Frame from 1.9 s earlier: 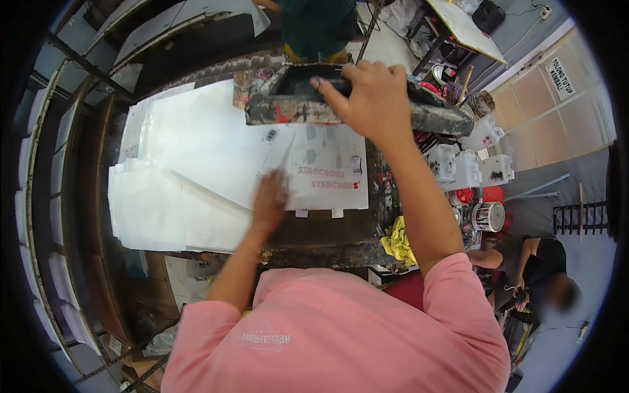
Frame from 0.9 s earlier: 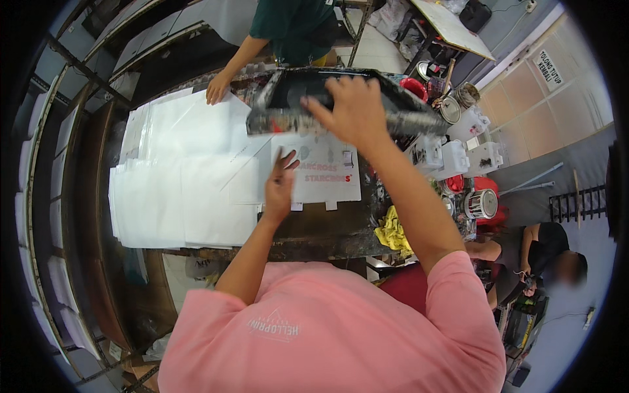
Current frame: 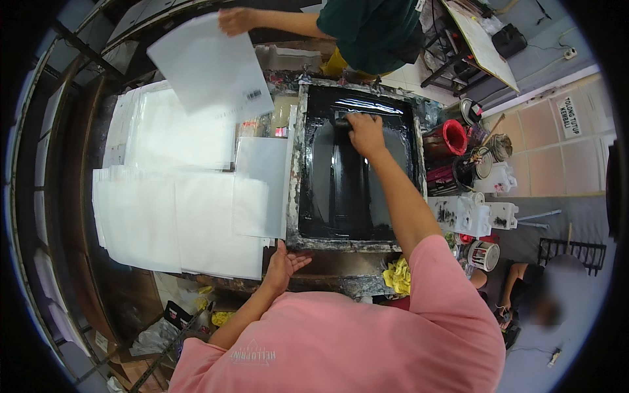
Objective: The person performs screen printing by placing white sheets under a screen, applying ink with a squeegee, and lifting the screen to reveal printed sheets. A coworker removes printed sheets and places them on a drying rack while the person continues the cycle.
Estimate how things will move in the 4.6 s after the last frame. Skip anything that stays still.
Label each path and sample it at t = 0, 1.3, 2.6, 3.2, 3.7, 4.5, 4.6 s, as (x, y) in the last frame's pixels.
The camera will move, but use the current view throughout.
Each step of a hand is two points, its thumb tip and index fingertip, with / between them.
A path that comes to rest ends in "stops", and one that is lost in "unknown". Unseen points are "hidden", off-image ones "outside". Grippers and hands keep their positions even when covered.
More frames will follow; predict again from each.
ink-stained screen printing frame: (356, 167) (356, 167) (401, 135) (414, 167) (381, 154) (361, 132) (372, 130)
small black squeegee: (352, 122) (355, 154) (413, 125) (391, 142) (402, 151) (400, 156) (408, 157)
translucent white sheet: (261, 187) (261, 187) (255, 177) (210, 122) (210, 122) hidden hidden
left hand: (277, 239)/(300, 241) (275, 230)/(290, 239) (185, 181)/(183, 180) (266, 275)/(248, 264) (188, 238)/(171, 233) (120, 214)/(114, 210) (122, 213)/(116, 210)
right hand: (353, 132)/(348, 117) (352, 168)/(346, 155) (390, 125)/(418, 116) (376, 145)/(401, 131) (392, 144)/(409, 134) (393, 162)/(413, 153) (394, 164)/(414, 155)

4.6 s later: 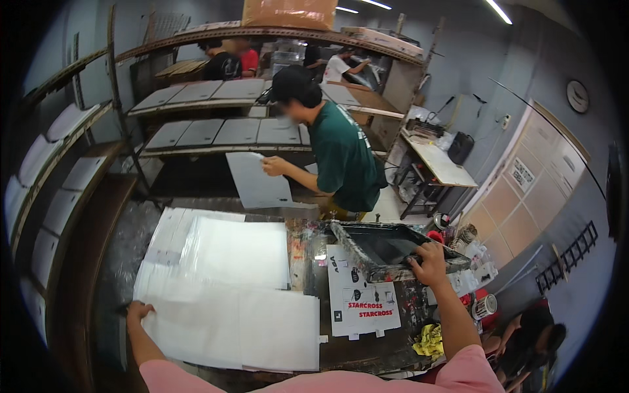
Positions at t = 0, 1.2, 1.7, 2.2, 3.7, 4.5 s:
ink-stained screen printing frame: (395, 248) (402, 255) (407, 253) (404, 244) stops
small black squeegee: (416, 255) (417, 263) (411, 255) (404, 236) (415, 235) (416, 233)
translucent white sheet: hidden (206, 315) (154, 307) (255, 303) (336, 305) (342, 304)
left hand: (153, 311)/(143, 306) (146, 304)/(137, 301) (99, 291)/(90, 288) (263, 295)/(252, 298) (289, 295)/(281, 298) (371, 328)/(369, 315)
right hand: (410, 261)/(418, 254) (406, 266)/(415, 261) (403, 257)/(412, 252) (400, 238)/(404, 230) (406, 236)/(412, 228) (406, 236)/(414, 228)

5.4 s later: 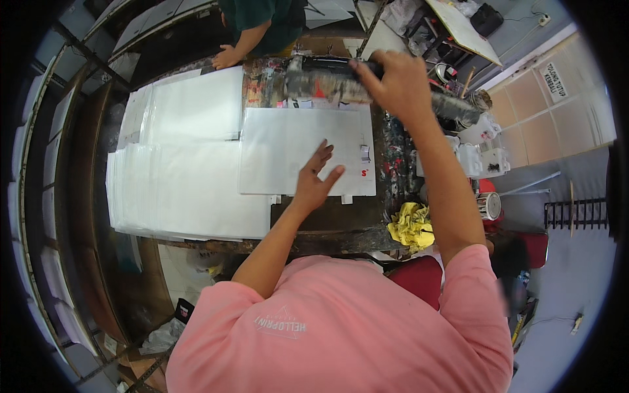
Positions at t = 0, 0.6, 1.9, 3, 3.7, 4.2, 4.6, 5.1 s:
ink-stained screen printing frame: (378, 86) (350, 129) (369, 85) (375, 90) (378, 86) (382, 83) (378, 79) (372, 79)
small black squeegee: (371, 69) (349, 185) (372, 81) (375, 76) (380, 72) (370, 72) (372, 65) (378, 63)
translucent white sheet: (307, 152) (307, 152) (307, 152) (303, 148) (303, 146) (263, 139) hidden hidden
translucent white sheet: hidden hidden hidden hidden hidden (356, 153) (313, 153) (268, 150)
left hand: (338, 169)/(326, 142) (279, 188)/(296, 208) (248, 181)/(238, 171) (249, 152)/(243, 156) (264, 162)/(259, 164) (223, 150)/(208, 143) (337, 197)/(337, 181) (343, 180)/(337, 157)
right hand: (353, 71)/(375, 64) (349, 195)/(344, 182) (354, 80)/(378, 78) (358, 74)/(380, 75) (360, 70)/(380, 69) (351, 69)/(375, 68) (352, 65)/(377, 59) (357, 64)/(379, 57)

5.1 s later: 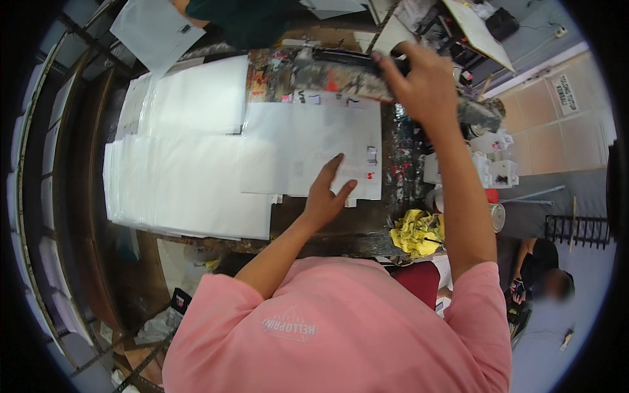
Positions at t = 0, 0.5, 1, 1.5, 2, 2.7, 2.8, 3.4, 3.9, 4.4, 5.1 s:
ink-stained screen printing frame: (388, 81) (359, 125) (359, 125) (359, 125) (359, 125) (370, 116) (375, 106) (386, 76) (393, 90) (390, 88) (373, 116)
small black squeegee: (396, 64) (358, 117) (347, 78) (356, 178) (349, 161) (372, 158) (378, 125) (389, 63) (385, 70) (384, 70) (372, 133)
translucent white sheet: (310, 149) (310, 149) (310, 149) (310, 149) (310, 149) (310, 149) (310, 149) (310, 154) (247, 142) hidden hidden
translucent white sheet: hidden hidden hidden hidden hidden hidden hidden hidden (350, 154) (317, 161) (270, 147)
left hand: (348, 183)/(343, 158) (287, 187)/(304, 195) (285, 200)/(305, 203) (291, 186)/(311, 191) (289, 192)/(307, 205) (293, 185)/(319, 175) (307, 178)/(322, 152) (295, 195)/(262, 172) (237, 165)/(219, 151) (341, 221)/(334, 183) (275, 171)/(302, 160)
right hand: (373, 63)/(397, 57) (365, 129)/(358, 114) (349, 89)/(344, 78) (358, 186)/(351, 173) (349, 170)/(344, 156) (355, 163)/(372, 144) (362, 130)/(384, 118) (366, 59)/(395, 62) (365, 70)/(392, 69) (361, 68)/(392, 67) (359, 143)/(373, 115)

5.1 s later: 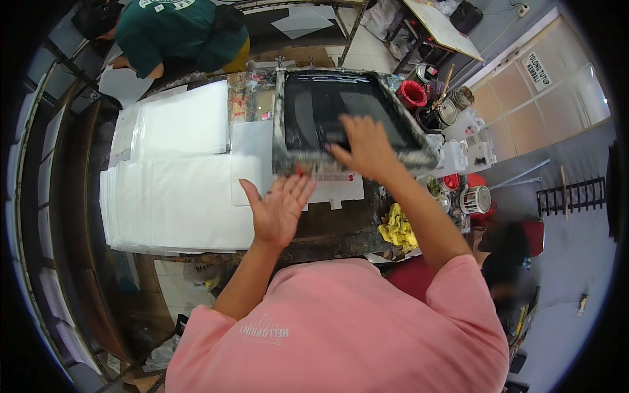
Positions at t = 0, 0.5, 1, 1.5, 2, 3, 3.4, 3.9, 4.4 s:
ink-stained screen printing frame: (344, 120) (334, 137) (334, 137) (355, 99) (350, 77) (338, 95) (333, 92) (341, 90) (351, 96)
small black squeegee: (344, 136) (331, 171) (331, 151) (343, 93) (343, 59) (360, 85) (356, 83) stops
translucent white sheet: (255, 162) (255, 162) (255, 162) (255, 162) (294, 160) hidden hidden hidden hidden
bunch of white sheets: hidden hidden hidden hidden hidden (211, 202) (215, 202) (209, 204) (143, 212)
left hand: (259, 178)/(284, 170) (265, 198)/(284, 214) (266, 201)/(292, 208) (281, 173)/(272, 148) (269, 188)/(247, 168) (165, 209)/(152, 204) (166, 206)/(151, 205) (163, 202)/(159, 202) (104, 209)/(101, 200)
right hand: (333, 146)/(343, 119) (331, 179)/(325, 167) (331, 160)/(326, 149) (326, 96)/(352, 90) (322, 60)/(350, 58) (347, 80)/(361, 75) (345, 80)/(360, 76) (342, 81)/(359, 78) (334, 83)/(356, 82)

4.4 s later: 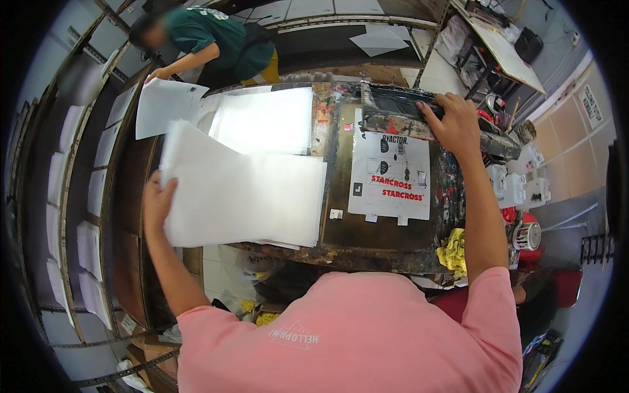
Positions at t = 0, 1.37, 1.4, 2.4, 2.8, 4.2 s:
ink-stained screen printing frame: (432, 120) (437, 120) (436, 120) (436, 122) (437, 110) (435, 108)
small black squeegee: (434, 108) (426, 103) (426, 103) (433, 106) (429, 99) (434, 88)
bunch of white sheets: (221, 192) (362, 182) (362, 184) (366, 183) (370, 184) (368, 178)
left hand: (178, 182)/(176, 173) (307, 165)/(303, 162) (308, 165)/(303, 161) (313, 164)/(300, 155) (389, 149)/(390, 133) (384, 211)/(381, 194)
right hand: (420, 106)/(438, 107) (411, 101)/(430, 100) (412, 101)/(431, 100) (416, 105)/(434, 105) (414, 96)/(433, 98) (417, 85)/(428, 80)

